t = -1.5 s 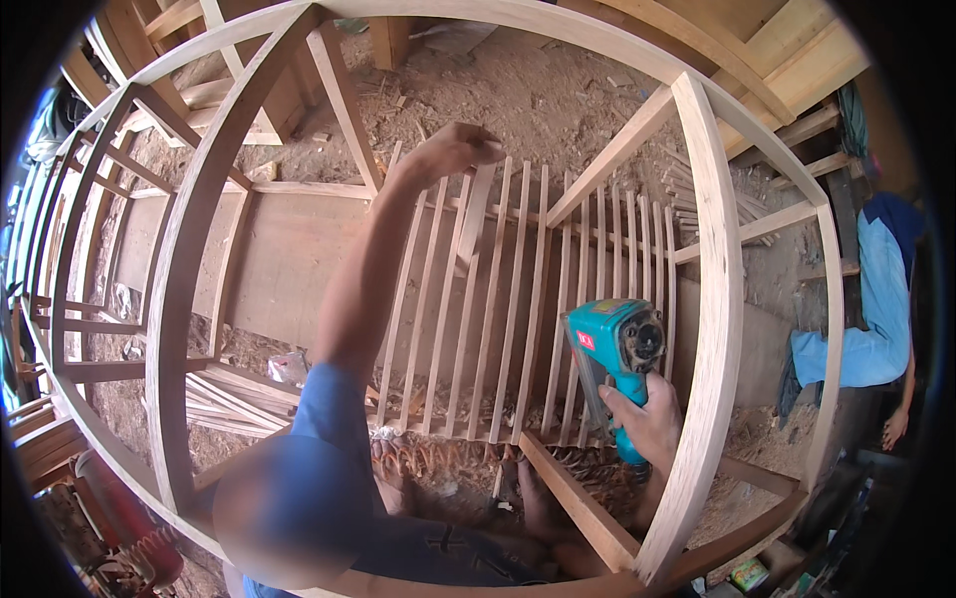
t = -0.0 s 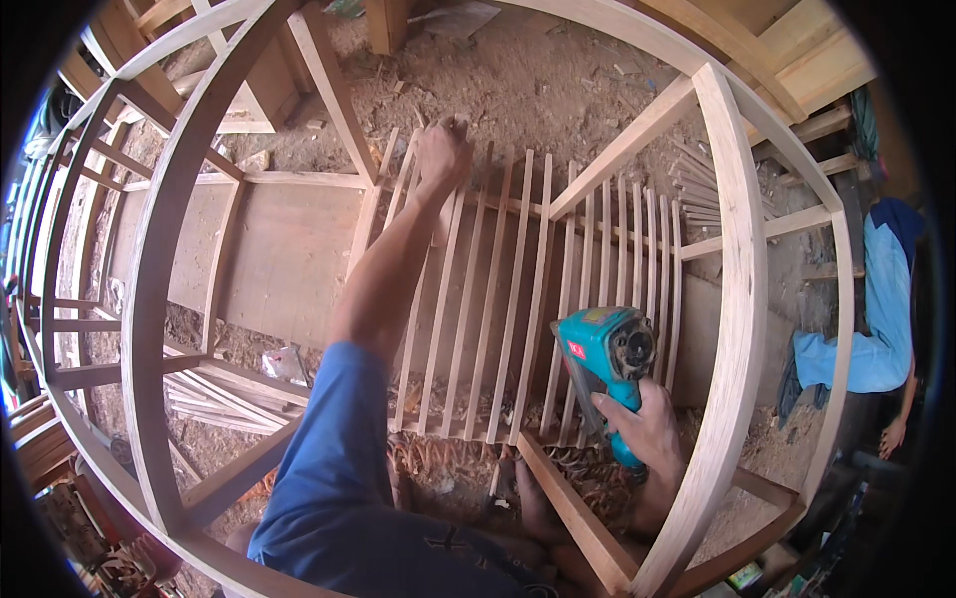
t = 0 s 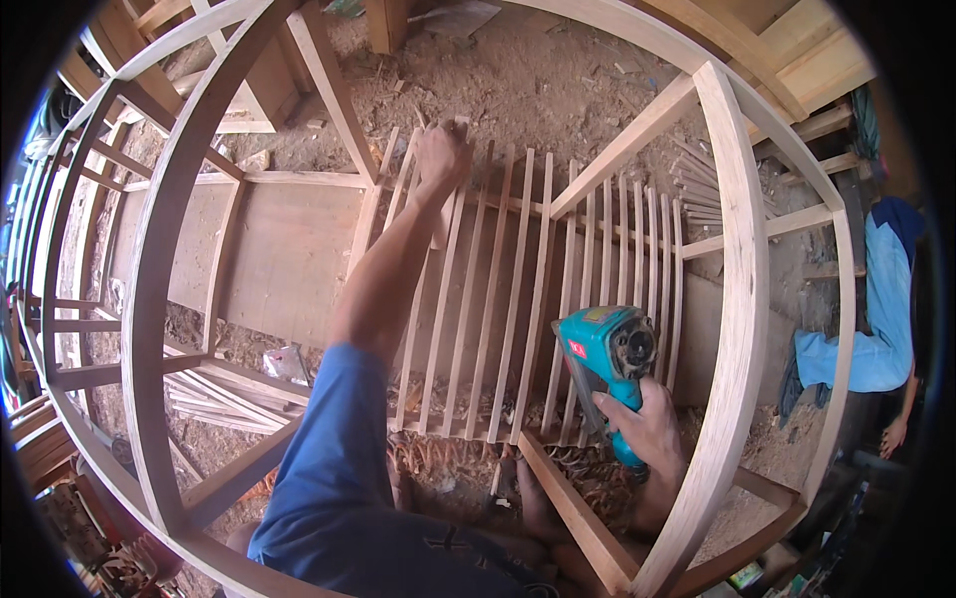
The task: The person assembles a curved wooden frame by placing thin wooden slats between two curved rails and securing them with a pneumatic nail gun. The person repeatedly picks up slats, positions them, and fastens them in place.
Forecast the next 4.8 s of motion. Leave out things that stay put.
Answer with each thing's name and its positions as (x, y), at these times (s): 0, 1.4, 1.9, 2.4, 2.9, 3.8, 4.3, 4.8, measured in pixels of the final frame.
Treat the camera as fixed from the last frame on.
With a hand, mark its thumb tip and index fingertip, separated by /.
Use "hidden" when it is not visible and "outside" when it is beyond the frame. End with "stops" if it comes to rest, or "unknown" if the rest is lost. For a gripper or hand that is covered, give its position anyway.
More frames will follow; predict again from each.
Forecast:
teal pneumatic nail gun: (606, 363) (475, 167) (477, 176) (513, 185) (627, 360) (609, 353) (595, 357) (596, 357)
short wooden spacer block: (447, 202) (447, 209) (448, 210) (451, 185) (452, 197) (449, 205) (432, 166) (433, 169)
orange coiled air hose: (448, 456) (429, 451) (433, 451) (429, 452) (437, 452) (431, 451) (420, 449) (422, 451)
left hand: (468, 126)/(456, 131) (462, 242)/(459, 233) (462, 244)/(458, 228) (462, 232)/(457, 212) (479, 130)/(461, 137) (454, 226)/(450, 206) (445, 150)/(432, 149) (435, 189)/(431, 183)
right hand: (597, 395)/(612, 394) (477, 178)/(490, 183) (479, 185)/(493, 193) (513, 207)/(529, 223) (614, 388)/(619, 387) (600, 384)/(611, 385) (590, 389)/(607, 382) (590, 389)/(606, 381)

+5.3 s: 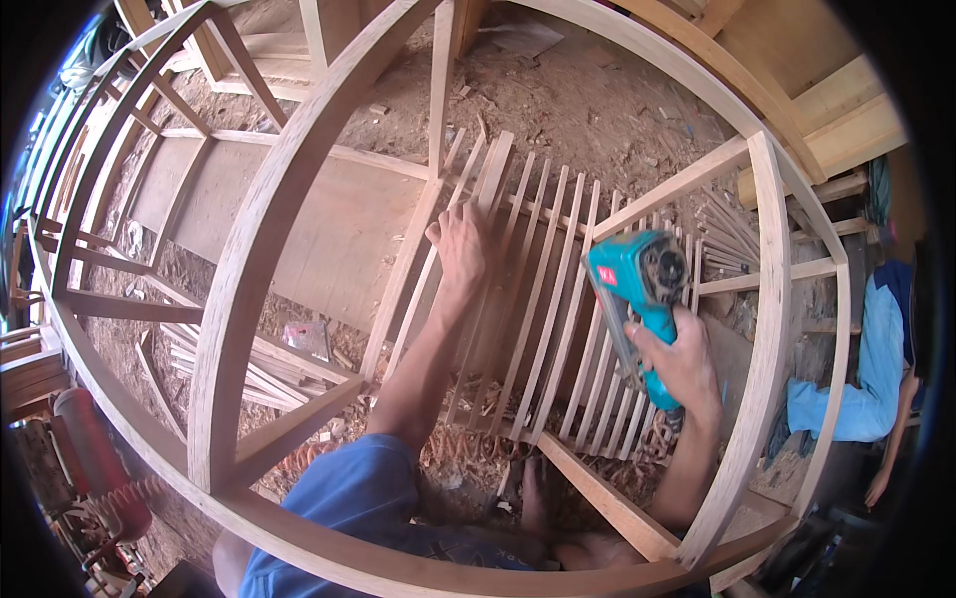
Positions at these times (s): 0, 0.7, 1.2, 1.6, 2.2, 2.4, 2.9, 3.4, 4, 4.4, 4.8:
teal pneumatic nail gun: (638, 299) (519, 185) (519, 185) (621, 332) (623, 367) (620, 370) (611, 375) (604, 380) (597, 381) (595, 377) (593, 374)
short wooden spacer block: (488, 185) (477, 210) (478, 208) (494, 172) (522, 102) (473, 133) (474, 165) (475, 154) (472, 158) (467, 185) (460, 203)
orange coiled air hose: (448, 448) (442, 444) (442, 440) (443, 447) (431, 447) (427, 449) (427, 446) (433, 447) (437, 447) stops
left hand: (494, 224)/(473, 204) (477, 242)/(478, 228) (479, 239)/(480, 229) (502, 176)/(488, 167) (522, 110)/(502, 91) (496, 108)/(486, 92) (490, 133)/(483, 130) (486, 141)/(477, 113) (477, 168)/(465, 122) (474, 194)/(461, 171) (451, 250)/(436, 239)
right hand: (633, 330)/(642, 318) (519, 196)/(533, 205) (521, 199)/(534, 208) (610, 356)/(622, 353) (614, 394)/(624, 390) (610, 395)/(623, 393) (603, 403)/(618, 396) (596, 409)/(611, 387) (589, 410)/(605, 385) stops

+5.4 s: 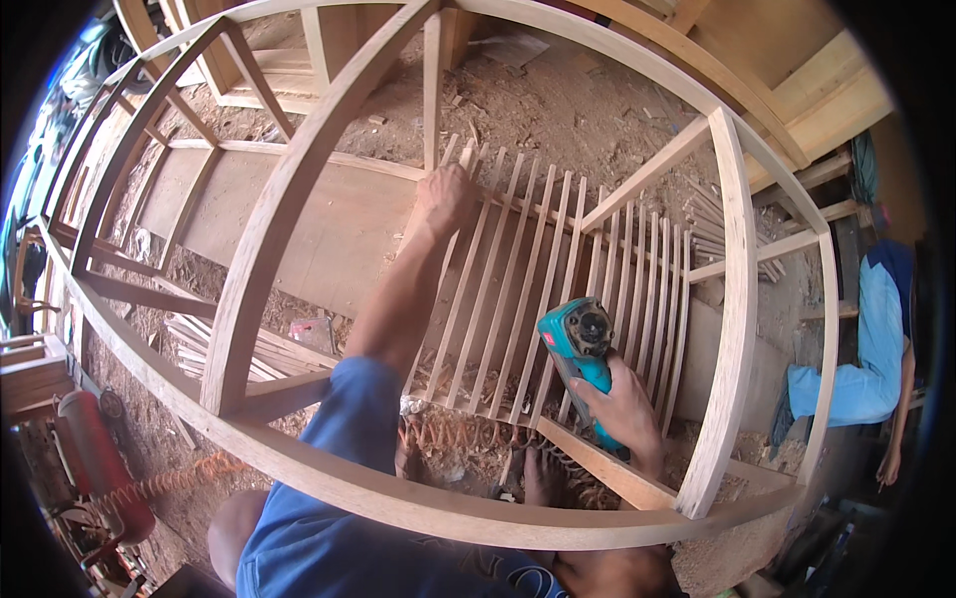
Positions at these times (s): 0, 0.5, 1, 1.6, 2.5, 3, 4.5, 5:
teal pneumatic nail gun: (578, 354) (577, 353) (594, 355) (594, 360) (579, 356) (566, 199) (484, 175) (516, 192)
short wooden spacer block: (459, 179) (451, 180) (484, 173) (472, 182) (459, 186) (461, 185) (452, 207) (460, 184)
orange coiled air hose: (441, 432) (437, 431) (232, 457) (496, 433) (449, 435) (436, 427) stops
left hand: (468, 183)/(457, 185) (465, 180)/(455, 175) (497, 167)/(490, 139) (481, 168)/(468, 155) (461, 220)/(446, 198) (463, 225)/(460, 216) (461, 237)/(459, 222) (465, 225)/(457, 208)
right hand: (575, 383)/(593, 355) (575, 382)/(593, 355) (589, 379)/(600, 370) (585, 384)/(599, 375) (578, 385)/(592, 364) (565, 222)/(575, 232) (481, 183)/(491, 191) (512, 211)/(528, 226)

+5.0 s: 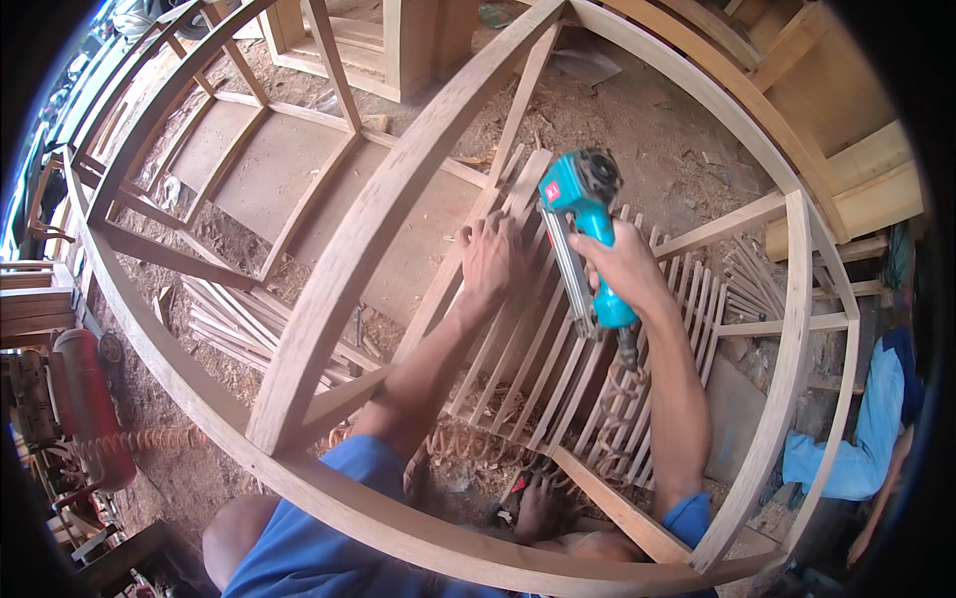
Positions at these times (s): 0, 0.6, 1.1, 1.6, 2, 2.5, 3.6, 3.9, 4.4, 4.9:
teal pneumatic nail gun: (583, 221) (689, 438) (676, 478) (640, 552) (553, 543) (366, 423) (450, 235) (448, 233) stops
short wooden spacer block: (520, 197) (522, 173) (596, 236) (342, 458) (304, 373) (393, 264) (465, 238) stops
orange coiled air hose: (463, 444) (458, 446) (434, 443) (352, 503) (318, 481) (280, 470) (256, 453) stops
left hand: (517, 240)/(512, 220) (536, 159)/(528, 161) (586, 256)/(580, 222) (382, 453)/(392, 454) (338, 377)/(382, 372) (399, 278)/(398, 274) (482, 266)/(465, 257) stops
right hand: (575, 240)/(587, 258) (635, 456)/(646, 448) (642, 492)/(643, 491) (634, 550)/(645, 530) (578, 553)/(591, 541) (539, 340)/(548, 345) (535, 179)/(540, 184) (533, 181)/(537, 188) stops

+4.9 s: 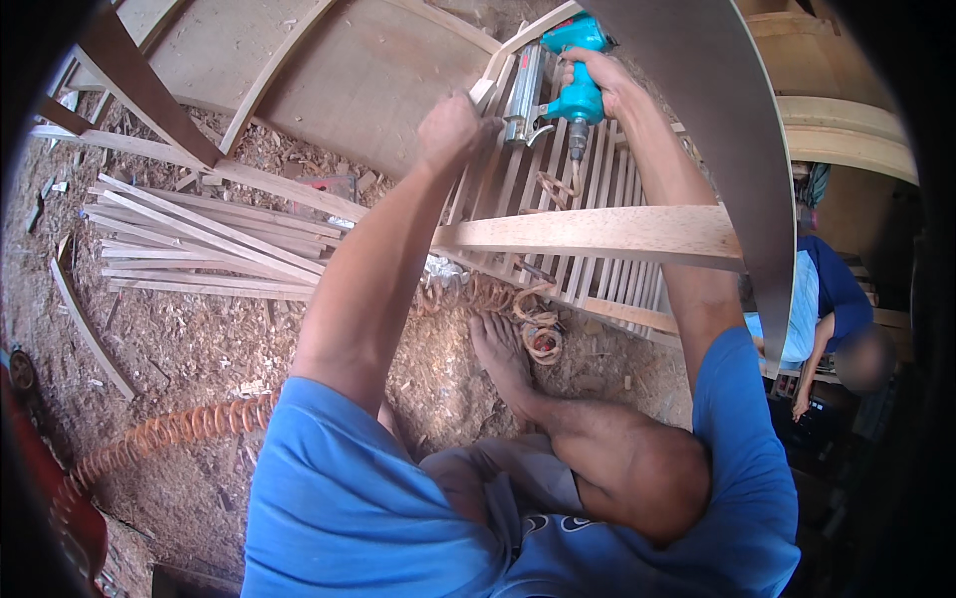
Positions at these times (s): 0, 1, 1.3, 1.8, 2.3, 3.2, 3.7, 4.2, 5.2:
teal pneumatic nail gun: (562, 79) (655, 426) (640, 400) (584, 384) stops
short wooden spacer block: (475, 99) (405, 125) (387, 146) (351, 191) (337, 196) (363, 173) (381, 157) (393, 164) (370, 163)
orange coiled air hose: (232, 416) (482, 449) (440, 450) (404, 443) (456, 465) stops
left hand: (499, 121)/(465, 113) (444, 99)/(429, 109) (412, 60)/(416, 56) (400, 170)/(384, 150) (386, 182)/(376, 152) (416, 181)/(397, 166) (395, 189)/(430, 165) (415, 178)/(439, 157) (430, 158)/(397, 158)
right hand: (562, 51)/(564, 56) (639, 437)/(642, 431) (630, 427)/(642, 414) (560, 395)/(578, 376) (577, 232)/(580, 220) (549, 239)/(567, 203) (620, 305)/(636, 297) (517, 225)/(549, 190) (486, 269)/(506, 234)

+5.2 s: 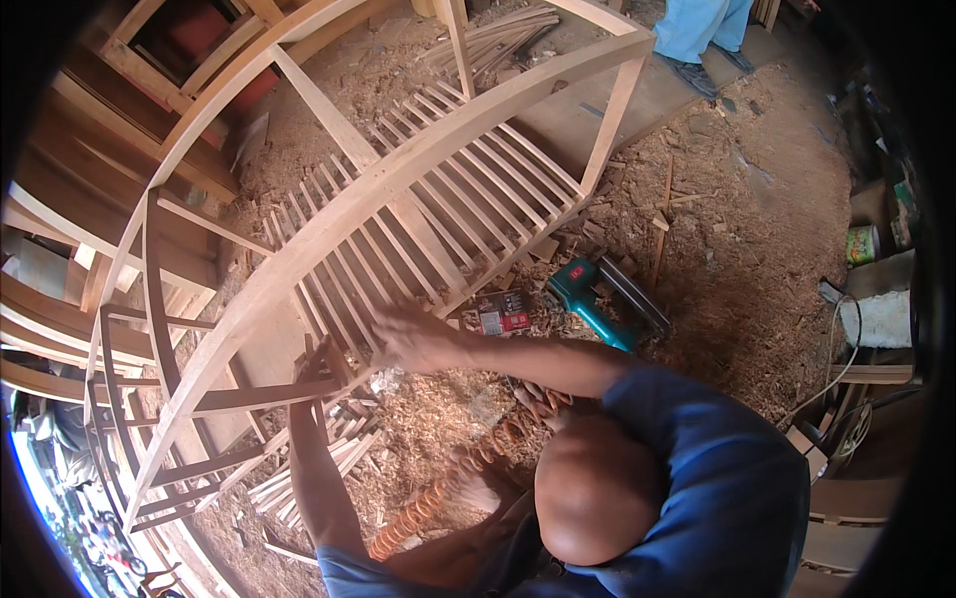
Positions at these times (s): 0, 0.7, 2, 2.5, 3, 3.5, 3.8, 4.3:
short wooden spacer block: (314, 374) (338, 455) (496, 385) (461, 375) (302, 584) (279, 548) outside (349, 595)
left hand: (323, 340)/(328, 349) (332, 417)/(320, 412) (499, 396)/(496, 384) (469, 381)/(460, 352) outside outside outside outside
right hand: (377, 364)/(379, 324) (493, 401)/(499, 399) (545, 507)/(546, 501) (558, 503)/(567, 487) (547, 515)/(552, 500) (543, 505)/(552, 487) (534, 513)/(545, 495) (535, 516)/(549, 493)

